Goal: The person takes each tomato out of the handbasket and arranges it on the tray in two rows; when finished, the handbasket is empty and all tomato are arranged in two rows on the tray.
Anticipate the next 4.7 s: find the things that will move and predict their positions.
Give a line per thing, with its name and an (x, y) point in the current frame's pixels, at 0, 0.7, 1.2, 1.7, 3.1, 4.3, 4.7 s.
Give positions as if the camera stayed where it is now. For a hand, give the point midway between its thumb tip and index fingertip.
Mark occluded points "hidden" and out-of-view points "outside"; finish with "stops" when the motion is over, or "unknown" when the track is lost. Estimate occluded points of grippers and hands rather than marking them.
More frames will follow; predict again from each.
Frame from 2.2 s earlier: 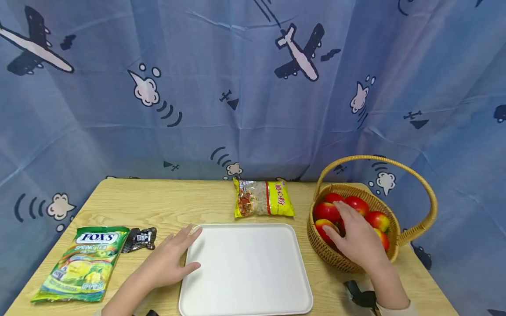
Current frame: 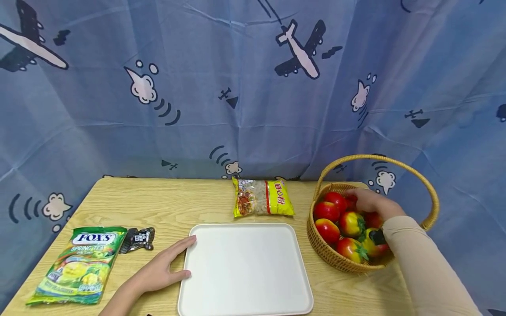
red and yellow tomato: (352, 202) (352, 201) (355, 197) (362, 190) (322, 200) (245, 211) (224, 214)
right hand: (358, 202) (359, 202) (363, 198) (365, 190) (330, 198) (255, 210) (236, 212)

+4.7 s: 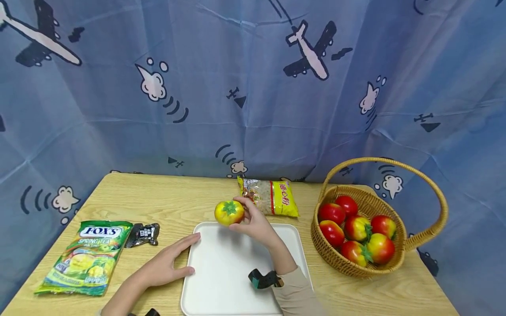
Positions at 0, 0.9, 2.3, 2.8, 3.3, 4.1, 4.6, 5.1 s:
red and yellow tomato: (229, 212) (219, 229) stops
right hand: (240, 211) (229, 226) (268, 205) (295, 201) (326, 197) (356, 191) (351, 197) (349, 202)

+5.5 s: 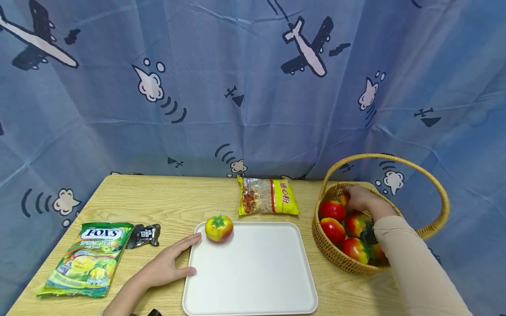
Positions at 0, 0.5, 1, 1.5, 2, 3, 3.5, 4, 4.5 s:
red and yellow tomato: (344, 200) (345, 200) (349, 195) (351, 186) (343, 190) (301, 200) (268, 201) (253, 211) (249, 222)
right hand: (352, 199) (353, 200) (355, 196) (355, 186) (350, 188) (309, 197) (279, 198) (264, 208) (258, 218)

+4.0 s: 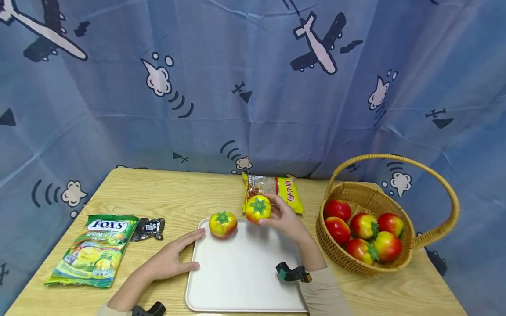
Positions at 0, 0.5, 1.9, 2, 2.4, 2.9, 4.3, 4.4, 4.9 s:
red and yellow tomato: (258, 209) (254, 220) (251, 226) stops
right hand: (269, 206) (263, 216) (261, 220) (262, 221) (263, 220) (274, 210) (360, 193) (360, 190) (352, 192)

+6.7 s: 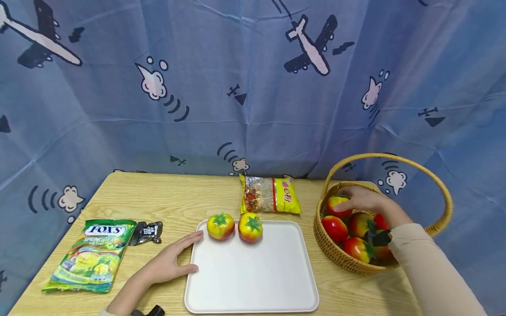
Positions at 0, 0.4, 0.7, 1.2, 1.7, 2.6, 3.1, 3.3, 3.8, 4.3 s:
red and yellow tomato: (339, 206) (339, 199) (331, 201) (306, 198) (283, 203) (272, 225) stops
right hand: (343, 200) (343, 195) (335, 198) (309, 198) (288, 201) (278, 223) (273, 224) (273, 225) (275, 224) (279, 219)

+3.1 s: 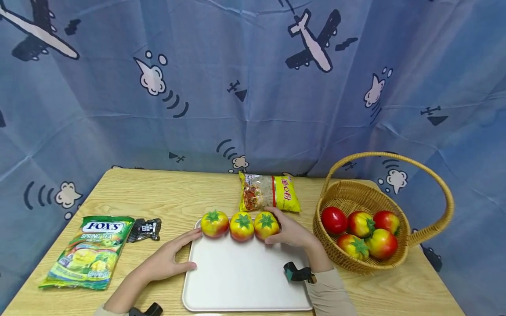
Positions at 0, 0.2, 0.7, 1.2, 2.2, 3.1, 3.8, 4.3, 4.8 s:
right hand: (273, 222) (273, 223) (274, 222) (279, 218) (302, 208) (368, 203) (371, 214) (367, 219) (363, 216)

